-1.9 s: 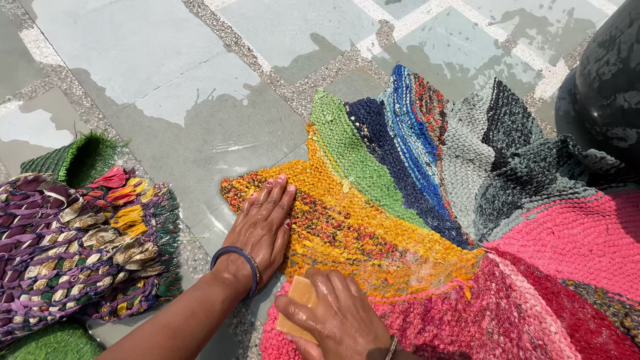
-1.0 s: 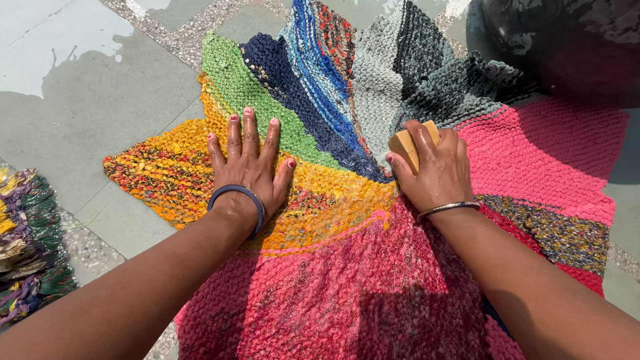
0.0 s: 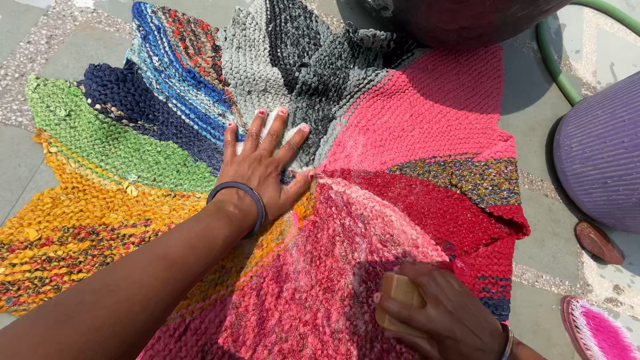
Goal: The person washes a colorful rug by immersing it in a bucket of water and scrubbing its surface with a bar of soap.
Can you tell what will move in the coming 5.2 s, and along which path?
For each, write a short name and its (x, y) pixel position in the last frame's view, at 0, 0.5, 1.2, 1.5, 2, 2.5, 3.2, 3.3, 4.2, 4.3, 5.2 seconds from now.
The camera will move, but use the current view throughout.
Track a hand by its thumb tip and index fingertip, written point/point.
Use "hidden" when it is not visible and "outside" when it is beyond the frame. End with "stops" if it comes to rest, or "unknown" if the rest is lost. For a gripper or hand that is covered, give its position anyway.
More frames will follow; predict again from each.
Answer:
multicolored star-shaped knitted rug: (310, 180) (301, 175) (296, 181) (291, 182) (247, 155) (243, 158) (243, 166) (239, 169) (235, 210) (169, 217) (245, 205)
tan bar of soap: (399, 302) (381, 211) (401, 130) (330, 178) (281, 171) (280, 134) (273, 145) (268, 154) (285, 133) (249, 186) (301, 162)
left hand: (307, 175)/(301, 126) (301, 158)/(294, 107) (261, 117)/(236, 66) (230, 104)/(192, 58) (228, 176)/(208, 128) (212, 167)/(194, 114) (163, 138)/(89, 83) (177, 151)/(108, 97) (31, 343)/(36, 301) (52, 320)/outside (267, 201)/(232, 94)
right hand: (390, 327)/(382, 289) (369, 237)/(368, 197) (373, 139)/(397, 99) (318, 202)/(314, 162) (274, 194)/(262, 154) (265, 158)/(263, 116) (259, 171)/(255, 126) (260, 174)/(251, 130) (254, 152)/(266, 115) (235, 205)/(226, 162) outside

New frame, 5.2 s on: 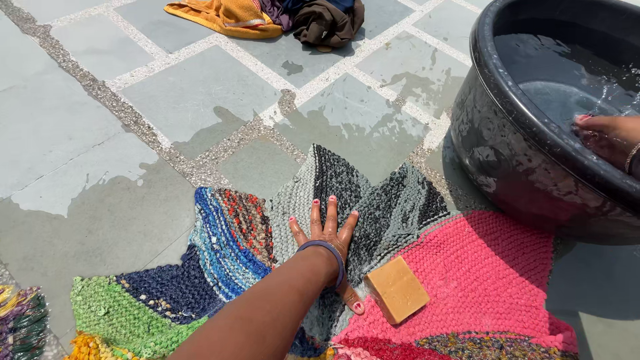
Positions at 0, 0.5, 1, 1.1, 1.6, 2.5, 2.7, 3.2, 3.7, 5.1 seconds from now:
multicolored star-shaped knitted rug: (335, 310) (330, 331) (313, 319) (340, 340) (350, 332) (369, 336) (350, 328) (351, 338) (347, 334) (364, 340)
tan bar of soap: (397, 289) (397, 289) (443, 298) (483, 269) (546, 306) (454, 356) (539, 291) (531, 310) (517, 342) outside
left hand: (356, 315)/(353, 211) (357, 315)/(354, 216) outside/(393, 310) (395, 319)/(400, 272) outside/(433, 324) (421, 298)/(424, 255) (443, 340)/(430, 284) outside outside (454, 321)/(456, 272)
right hand: (589, 81)/(563, 108) (398, 225)/(393, 220) (427, 322)/(428, 286) (457, 271)/(475, 249) (513, 306)/(539, 281) outside/(448, 334) (501, 296)/(526, 270) (506, 317)/(528, 288) outside/(514, 321) outside

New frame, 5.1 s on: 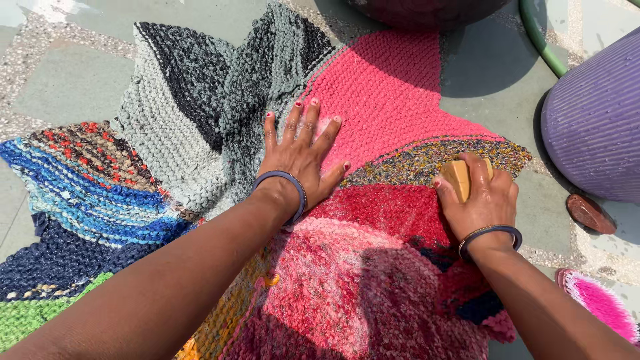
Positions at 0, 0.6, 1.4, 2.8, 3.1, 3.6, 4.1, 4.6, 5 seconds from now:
multicolored star-shaped knitted rug: (265, 220) (268, 223) (267, 229) (241, 230) (250, 208) (221, 216) (235, 187) (247, 197) (238, 205)
tan bar of soap: (465, 177) (385, 121) (341, 89) (179, 129) (92, 203) (209, 155) (281, 99) (300, 152) (380, 178)
left hand: (344, 166)/(336, 119) (273, 125)/(264, 96) (283, 175)/(266, 131) (108, 164)/(87, 138) outside (188, 161)/(166, 121) (228, 98)/(216, 59) (232, 94)/(220, 57) (338, 193)/(335, 152)
right hand: (433, 184)/(456, 153) (358, 136)/(377, 99) (317, 105)/(334, 67) (168, 162)/(153, 112) (106, 229)/(77, 187) (207, 179)/(186, 139) (275, 118)/(271, 81) (297, 173)/(293, 131) (367, 192)/(375, 155)

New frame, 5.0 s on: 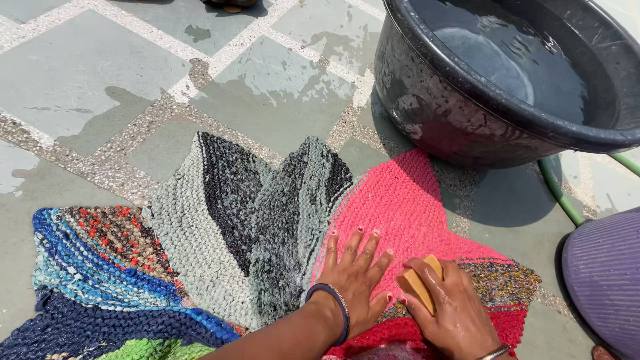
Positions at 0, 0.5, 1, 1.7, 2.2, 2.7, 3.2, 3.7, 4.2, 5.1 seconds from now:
multicolored star-shaped knitted rug: (285, 280) (287, 288) (303, 289) (292, 280) (306, 281) (296, 286) (291, 290) (293, 292) (303, 278) (296, 271)
tan bar of soap: (422, 281) (395, 296) outside (500, 312) (465, 266) (453, 236) (390, 240) (441, 297) outside (443, 262)
left hand: (381, 289)/(382, 246) (372, 275)/(370, 232) (351, 222)/(333, 186) (373, 240)/(377, 236) (331, 178)/(331, 177) (182, 176)/(139, 156) (211, 204)/(189, 163) (378, 351)/(380, 297) (321, 252)/(343, 232) (272, 305)/(280, 261)
right hand: (408, 292)/(418, 257) (379, 315)/(387, 277) outside/(420, 349) (472, 307)/(504, 287) (443, 264)/(476, 250) (430, 238)/(461, 216) (374, 257)/(382, 223) (423, 309)/(437, 275) outside/(412, 339) (418, 263)/(442, 243)

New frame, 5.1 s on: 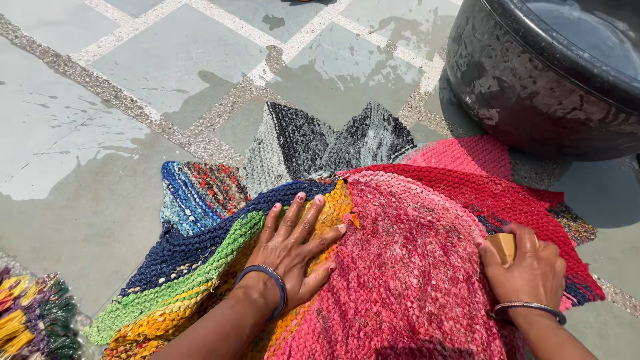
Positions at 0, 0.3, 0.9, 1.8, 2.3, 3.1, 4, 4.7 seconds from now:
multicolored star-shaped knitted rug: (355, 235) (347, 236) (341, 245) (343, 225) (379, 283) outside outside outside
tan bar of soap: (504, 248) (308, 314) (254, 356) (374, 222) (459, 250) (418, 323) (527, 319) outside
left hand: (331, 265)/(341, 224) (293, 281)/(297, 236) (229, 327)/(241, 276) (313, 232)/(290, 178) (333, 339)/(347, 306) (345, 303)/(341, 281) outside/(320, 286) outside/(331, 343)
right hand: (476, 247)/(504, 229) (312, 323)/(309, 281) outside/(234, 352) (356, 234)/(369, 201) (430, 243)/(440, 223) (394, 329)/(402, 297) (502, 328)/(533, 299) (470, 301)/(475, 229)

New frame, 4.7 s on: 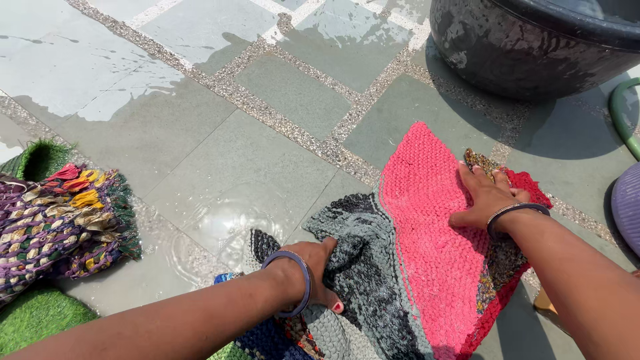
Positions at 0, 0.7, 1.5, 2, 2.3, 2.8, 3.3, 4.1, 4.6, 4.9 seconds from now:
multicolored star-shaped knitted rug: (390, 270) (384, 311) (466, 21) outside (407, 128) (407, 196) (399, 187) (397, 201) (391, 197) (396, 199)
tan bar of soap: (546, 303) (546, 303) (546, 303) (546, 303) (546, 303) (546, 303) (579, 309) (416, 230) (384, 204) (455, 175)
left hand: (334, 309)/(324, 250) (314, 288)/(330, 258) outside outside (364, 177)/(369, 170) (403, 218)/(408, 206) (420, 232)/(430, 221) (356, 215)/(363, 182) (322, 197)/(331, 167) (324, 204)/(329, 177)
right hand: (453, 226)/(459, 165) (527, 255)/(510, 221) outside outside (494, 212)/(483, 209) (524, 265)/(553, 237) (538, 291)/(594, 276) (402, 255)/(399, 225) (371, 228)/(370, 197) (436, 190)/(451, 156)

